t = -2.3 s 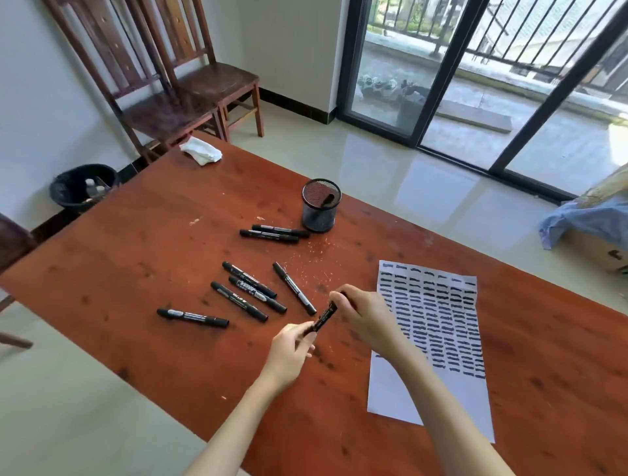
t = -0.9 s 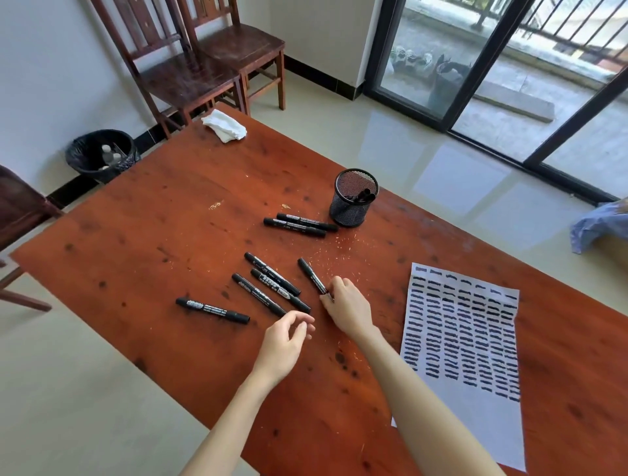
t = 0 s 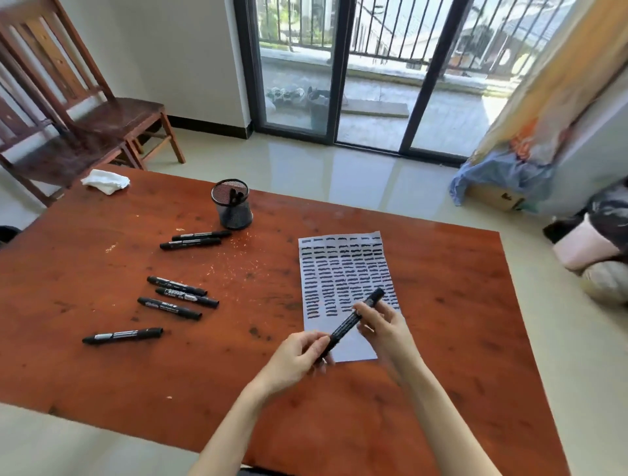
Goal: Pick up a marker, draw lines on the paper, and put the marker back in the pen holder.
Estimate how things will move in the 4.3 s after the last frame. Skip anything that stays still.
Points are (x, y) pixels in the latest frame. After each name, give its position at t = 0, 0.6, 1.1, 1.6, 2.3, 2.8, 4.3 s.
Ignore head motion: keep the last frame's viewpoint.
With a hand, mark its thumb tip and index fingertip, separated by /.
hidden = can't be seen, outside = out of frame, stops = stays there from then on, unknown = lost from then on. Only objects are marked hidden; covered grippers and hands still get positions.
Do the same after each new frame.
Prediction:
black marker: (350, 323) (393, 341) (413, 302) (391, 308) (383, 317) stops
left hand: (329, 336)/(337, 347) (384, 347)/(373, 359) (333, 342)/(339, 361) (353, 342)/(347, 327) (352, 349)/(347, 328) stops
right hand: (355, 307)/(358, 311) (399, 297)/(425, 320) (423, 273)/(436, 292) (410, 295)/(385, 295) (364, 308)/(368, 309) (360, 306)/(361, 314) (364, 306)/(367, 317)

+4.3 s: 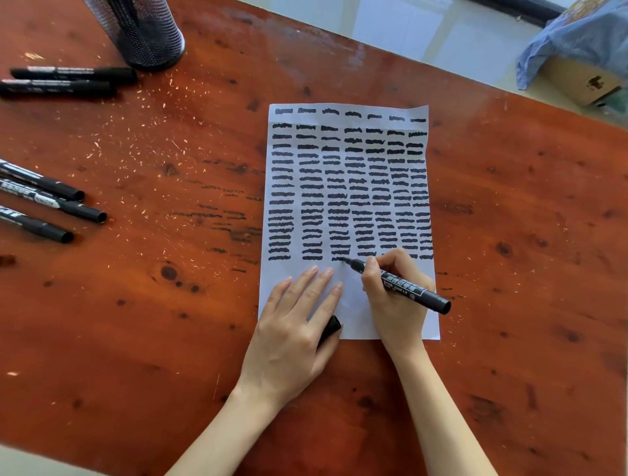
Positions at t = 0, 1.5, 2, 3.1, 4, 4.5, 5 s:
black marker: (397, 284) (427, 273) (520, 308) outside (103, 390) (69, 299) (49, 63)
left hand: (335, 319)/(335, 281) (339, 322)/(337, 286) (364, 304)/(347, 303) outside outside (52, 342)/(96, 370) (61, 150)/(53, 116)
right hand: (373, 255)/(374, 274) (406, 252)/(403, 271) (485, 287)/(486, 279) unknown

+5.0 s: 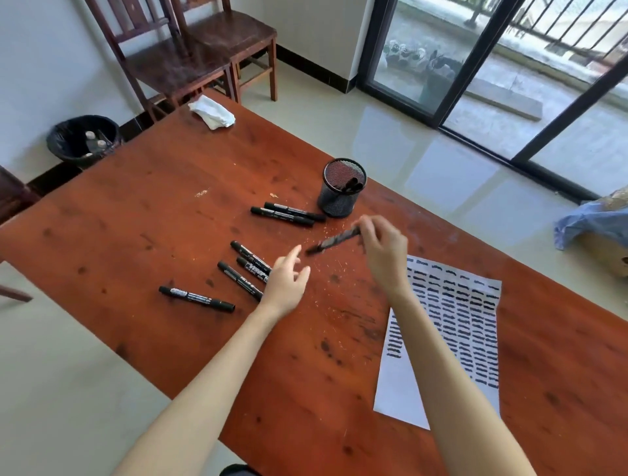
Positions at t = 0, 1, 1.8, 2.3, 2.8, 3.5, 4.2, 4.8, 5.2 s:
black marker: (337, 238) (351, 187) hidden hidden hidden hidden hidden hidden hidden
black marker: (251, 257) (251, 257) (330, 253) (468, 387) outside (587, 452) (498, 401) (508, 411) (491, 400)
left hand: (306, 265)/(300, 244) (256, 304)/(266, 300) (273, 316)/(285, 313) (411, 379)/(412, 381) outside (497, 466)/outside (452, 414)/(446, 399) (442, 413)/(444, 390) (442, 414)/(448, 389)
right hand: (361, 219)/(351, 231) (287, 258)/(294, 260) (339, 272)/(332, 270) (438, 379)/(438, 370) (565, 433)/outside (599, 414)/(621, 454) (480, 389)/(484, 385) (476, 389)/(484, 392) (467, 378)/(463, 381)

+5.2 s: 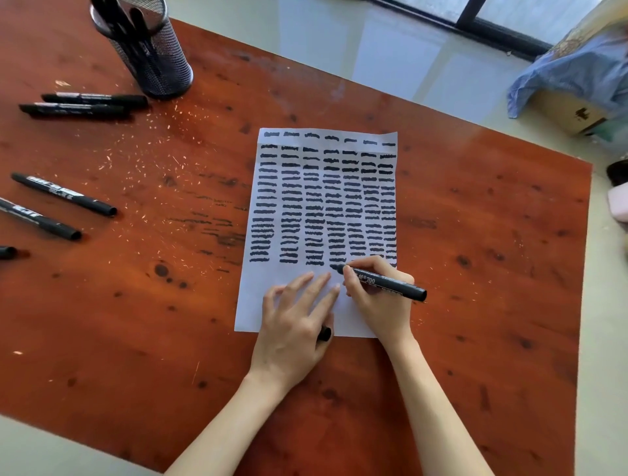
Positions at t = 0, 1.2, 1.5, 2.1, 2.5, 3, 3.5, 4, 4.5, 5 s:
black marker: (379, 281) (379, 281) (380, 281) (381, 280) (383, 282) (396, 279) (410, 267) (424, 317) (464, 429) (346, 363)
left hand: (327, 312)/(334, 282) (325, 315)/(333, 284) (325, 315)/(333, 283) (326, 313)/(332, 284) (326, 312)/(332, 284) (326, 312)/(333, 283) (310, 292)/(317, 287) (290, 308)/(275, 320) (294, 435)/(274, 432) (299, 429)/(320, 388)
right hand: (348, 263)/(348, 268) (349, 261)/(352, 270) (351, 261)/(354, 271) (355, 261)/(359, 275) (358, 261)/(361, 276) (366, 258)/(368, 272) (378, 254)/(381, 270) (398, 301)/(367, 297) (436, 446)/(385, 433) (308, 336)/(323, 303)

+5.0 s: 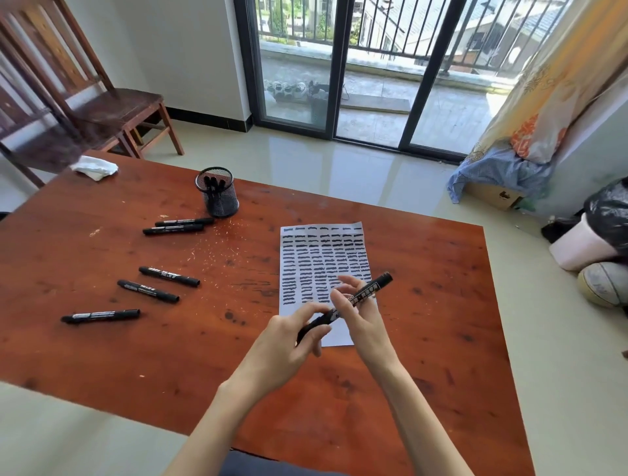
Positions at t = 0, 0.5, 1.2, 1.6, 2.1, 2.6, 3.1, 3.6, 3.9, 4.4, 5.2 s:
black marker: (345, 305) (301, 296) (229, 300) (221, 187) (218, 179) (216, 183) (225, 184) stops
black marker: (100, 316) (100, 316) (100, 316) (100, 316) (100, 316) (100, 316) (111, 322) (150, 307) (233, 285) (334, 315) (350, 327)
left hand: (330, 324)/(336, 309) (286, 320)/(283, 339) (211, 314)/(222, 320) (175, 247)/(188, 244) (163, 279)/(175, 274) (146, 295)/(156, 288) (111, 309)/(116, 300) (139, 303)/(135, 293) (223, 280)/(213, 272) (324, 327)/(318, 321) (344, 335)/(327, 335)
right hand: (329, 289)/(333, 281) (318, 255)/(319, 275) (231, 269)/(223, 287) (235, 173)/(219, 177) (220, 163)/(219, 173) (213, 167)/(221, 181) (202, 205)/(196, 205) (228, 308)/(215, 309) (253, 295)/(247, 299) (371, 290)/(369, 295) (366, 292)/(382, 314)

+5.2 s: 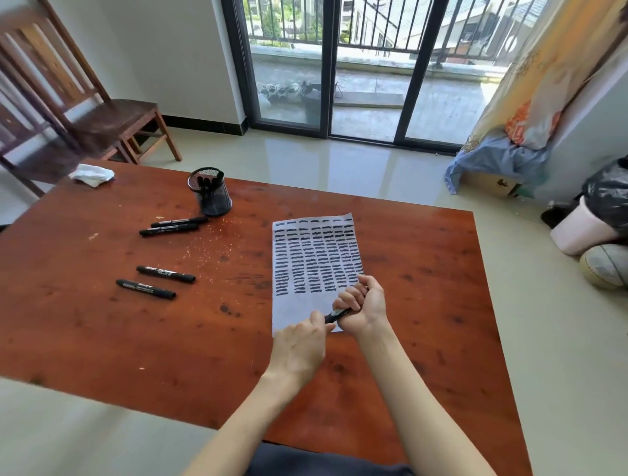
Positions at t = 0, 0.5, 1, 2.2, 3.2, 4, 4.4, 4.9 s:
black marker: (341, 313) (339, 311) (368, 284) (374, 292) (369, 296) (372, 298) (372, 297) (380, 290)
left hand: (332, 318)/(316, 320) (330, 315)/(318, 326) (321, 306)/(313, 318) (350, 319)/(339, 302) stops
right hand: (353, 277)/(367, 296) (348, 281)/(366, 296) (382, 257)/(364, 253) (354, 279)/(358, 284) (348, 285)/(352, 291) (351, 285)/(355, 292) (354, 285)/(357, 292) (359, 277)/(361, 283)

